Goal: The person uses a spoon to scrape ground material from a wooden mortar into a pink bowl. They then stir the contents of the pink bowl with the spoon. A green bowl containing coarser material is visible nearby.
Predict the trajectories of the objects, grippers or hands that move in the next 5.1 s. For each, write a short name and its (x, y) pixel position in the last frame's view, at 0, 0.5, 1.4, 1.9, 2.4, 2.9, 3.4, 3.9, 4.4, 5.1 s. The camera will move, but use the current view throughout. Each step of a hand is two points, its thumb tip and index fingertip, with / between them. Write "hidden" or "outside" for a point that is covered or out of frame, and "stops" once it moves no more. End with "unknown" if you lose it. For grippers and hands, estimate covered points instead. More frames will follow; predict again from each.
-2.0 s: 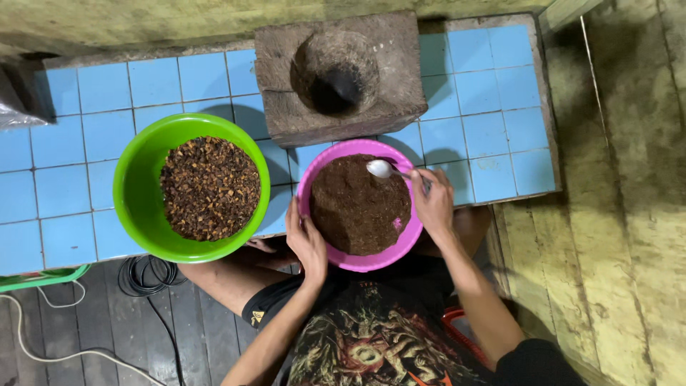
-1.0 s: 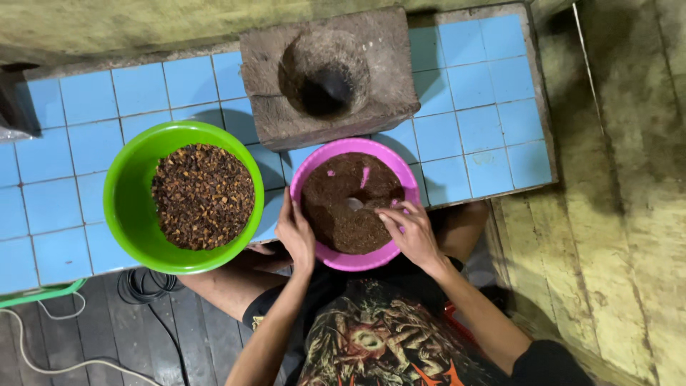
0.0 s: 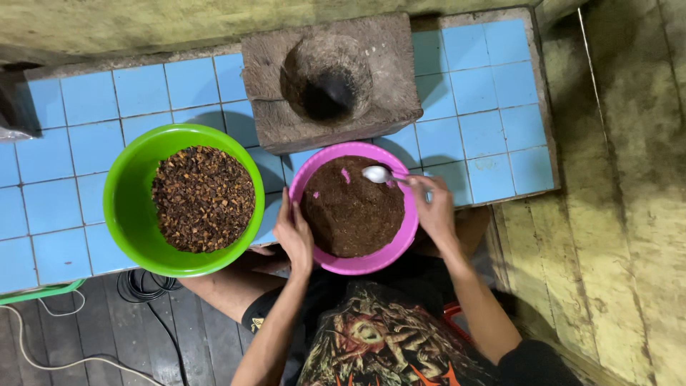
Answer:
metal spoon: (390, 177) (382, 203) (365, 182) (373, 170) (388, 179) (370, 183) (392, 191) (385, 186) (390, 183) (388, 195)
left hand: (294, 203)/(285, 186) (306, 186)/(287, 167) (297, 182)/(299, 168) (291, 202)/(287, 187) (298, 193)/(289, 173) (295, 212)/(287, 196) (300, 182)/(300, 173) (295, 207)/(290, 194) (301, 181)/(305, 167) (301, 202)/(284, 187)
right hand: (412, 184)/(407, 181) (404, 207)/(400, 205) (386, 186)/(381, 184) (397, 167)/(393, 166) (414, 181)/(410, 181) (391, 182)/(388, 181) (416, 193)/(414, 191) (401, 201)/(397, 195) (414, 182)/(409, 185) (414, 194)/(406, 194)

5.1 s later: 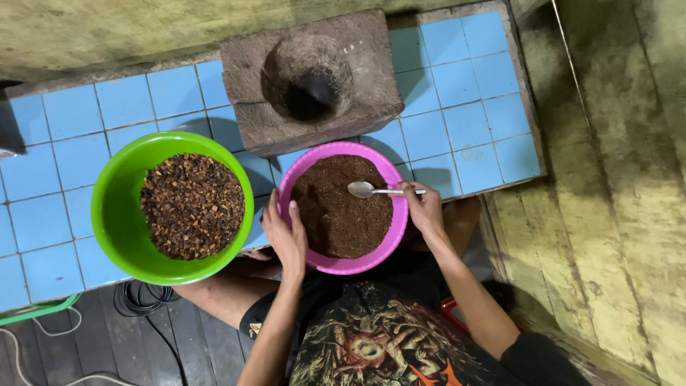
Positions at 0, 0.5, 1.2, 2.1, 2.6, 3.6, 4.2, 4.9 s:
metal spoon: (376, 191) (377, 182) (372, 173) (373, 175) (384, 173) (385, 166) (378, 169) (378, 168)
left hand: (290, 202)/(273, 189) (285, 196)/(282, 182) (288, 186)/(289, 175) (291, 200)/(288, 188) (291, 194)/(289, 179) (295, 210)/(279, 196) (296, 201)/(291, 186) (297, 189)/(293, 173)
right hand: (402, 188)/(394, 188) (396, 179)/(396, 177) (395, 171)/(397, 170) (392, 186)/(388, 180) (407, 173)/(405, 169) (410, 172)/(406, 166) (397, 173)/(398, 168) (397, 169)/(397, 166)

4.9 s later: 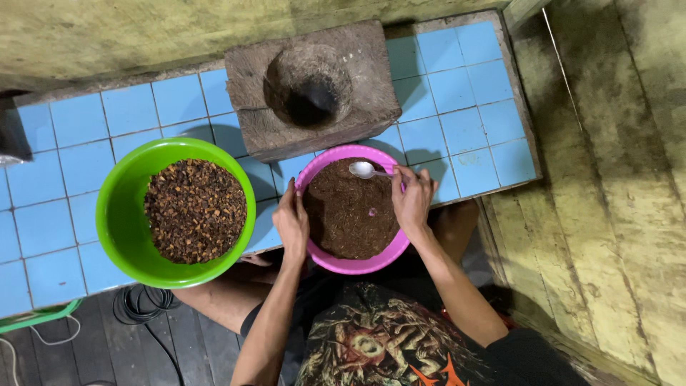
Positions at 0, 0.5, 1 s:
left hand: (297, 193)/(293, 179) (296, 200)/(285, 187) (298, 207)/(288, 194)

